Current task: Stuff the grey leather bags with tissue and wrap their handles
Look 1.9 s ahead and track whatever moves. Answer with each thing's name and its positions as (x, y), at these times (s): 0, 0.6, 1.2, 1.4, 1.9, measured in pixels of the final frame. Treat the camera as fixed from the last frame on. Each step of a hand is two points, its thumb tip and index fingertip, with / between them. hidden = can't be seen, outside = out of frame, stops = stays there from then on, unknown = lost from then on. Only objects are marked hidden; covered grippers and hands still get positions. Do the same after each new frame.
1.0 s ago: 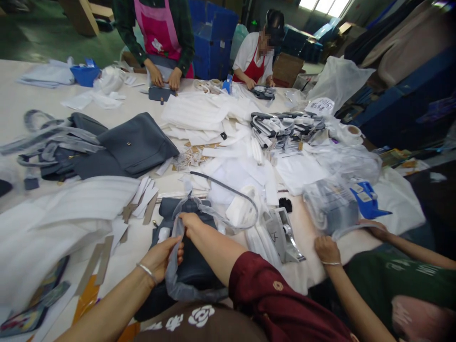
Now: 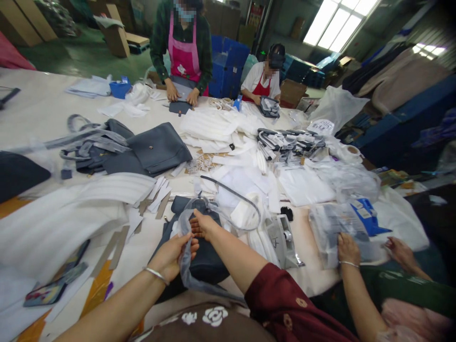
dark grey leather bag: (192, 249) (188, 258) (182, 269) (178, 279) (154, 328)
grey strap in translucent wrap: (186, 261) (200, 236) (200, 257) (204, 245) (187, 297)
left hand: (193, 235)/(191, 236) (199, 227)/(197, 229) (186, 218)/(185, 220) (188, 211)/(188, 216) (171, 250)/(196, 268)
right hand: (194, 209)/(190, 221) (208, 250)/(207, 245) (219, 306)/(214, 305) (208, 338)/(198, 304) (186, 265)/(174, 266)

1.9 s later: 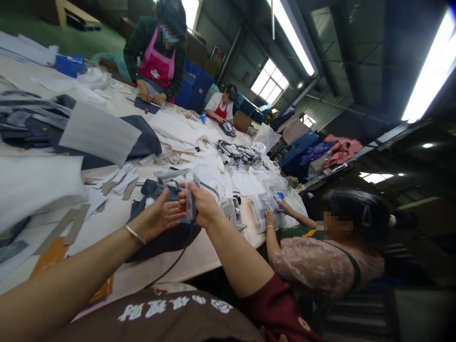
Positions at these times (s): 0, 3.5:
dark grey leather bag: (164, 223) (240, 251)
grey strap in translucent wrap: (189, 199) (216, 151)
left hand: (170, 189)/(184, 205) (304, 66)/(293, 75)
right hand: (190, 182)/(182, 185) (192, 157)/(180, 149)

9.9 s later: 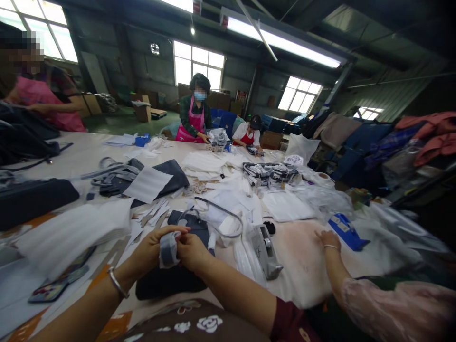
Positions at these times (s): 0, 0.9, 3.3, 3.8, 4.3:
grey strap in translucent wrap: (168, 249) (166, 258) hidden hidden (180, 231)
left hand: (183, 235)/(189, 233) (172, 246)/(179, 241) unknown
right hand: (169, 239)/(167, 252) (165, 258)/(163, 260) unknown

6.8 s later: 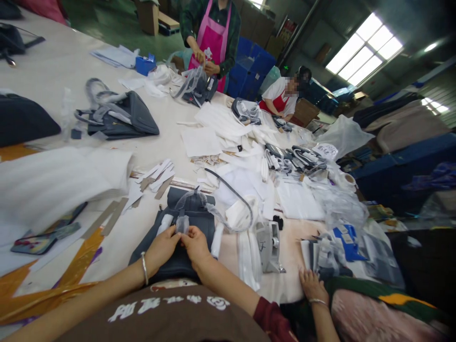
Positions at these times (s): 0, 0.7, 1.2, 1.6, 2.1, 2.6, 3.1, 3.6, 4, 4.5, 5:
grey strap in translucent wrap: (182, 225) (181, 227) (179, 228) (179, 229) (177, 227) (179, 230) (169, 241) (171, 238) (174, 237) (181, 234) (180, 234)
white tissue sleeve: (165, 223) (164, 223) (172, 225) (175, 223) (178, 221) (182, 224) (174, 232) (173, 232) (178, 231) (183, 229) (182, 229)
left hand: (183, 233)/(186, 230) (169, 230)/(168, 225) (173, 224)/(171, 230) (175, 221)/(172, 217) (177, 223)/(178, 224) (180, 231)/(179, 224) (157, 269)/(158, 257) (167, 254)/(163, 255) (174, 238)/(181, 232) (180, 240)/(182, 231) (178, 242)/(177, 227)
right hand: (179, 236)/(183, 231) (179, 234)/(182, 230) (170, 236)/(175, 232) (170, 234)/(175, 232) (173, 232)/(177, 231) (179, 226)/(178, 231) (175, 223)/(177, 229) (171, 229)/(173, 230) (178, 227)/(178, 229) (183, 227)/(180, 229) (182, 228)/(179, 229)

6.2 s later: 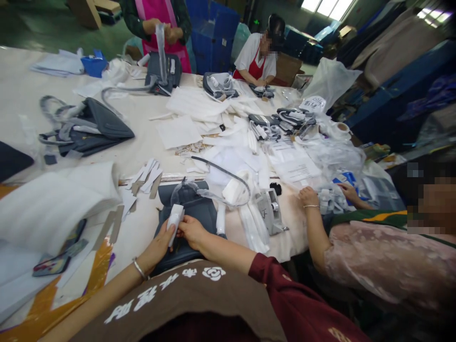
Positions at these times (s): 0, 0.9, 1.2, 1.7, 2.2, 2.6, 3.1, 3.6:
small cardboard strip: hidden hidden hidden hidden (154, 186) (148, 200) (153, 207) (151, 202)
left hand: (176, 224)/(176, 219) (174, 223)/(177, 218) (179, 230)/(182, 219) (159, 190)/(152, 190) (158, 191)/(154, 194) (149, 201)/(151, 202) (148, 216)/(149, 217) (145, 209)/(144, 214)

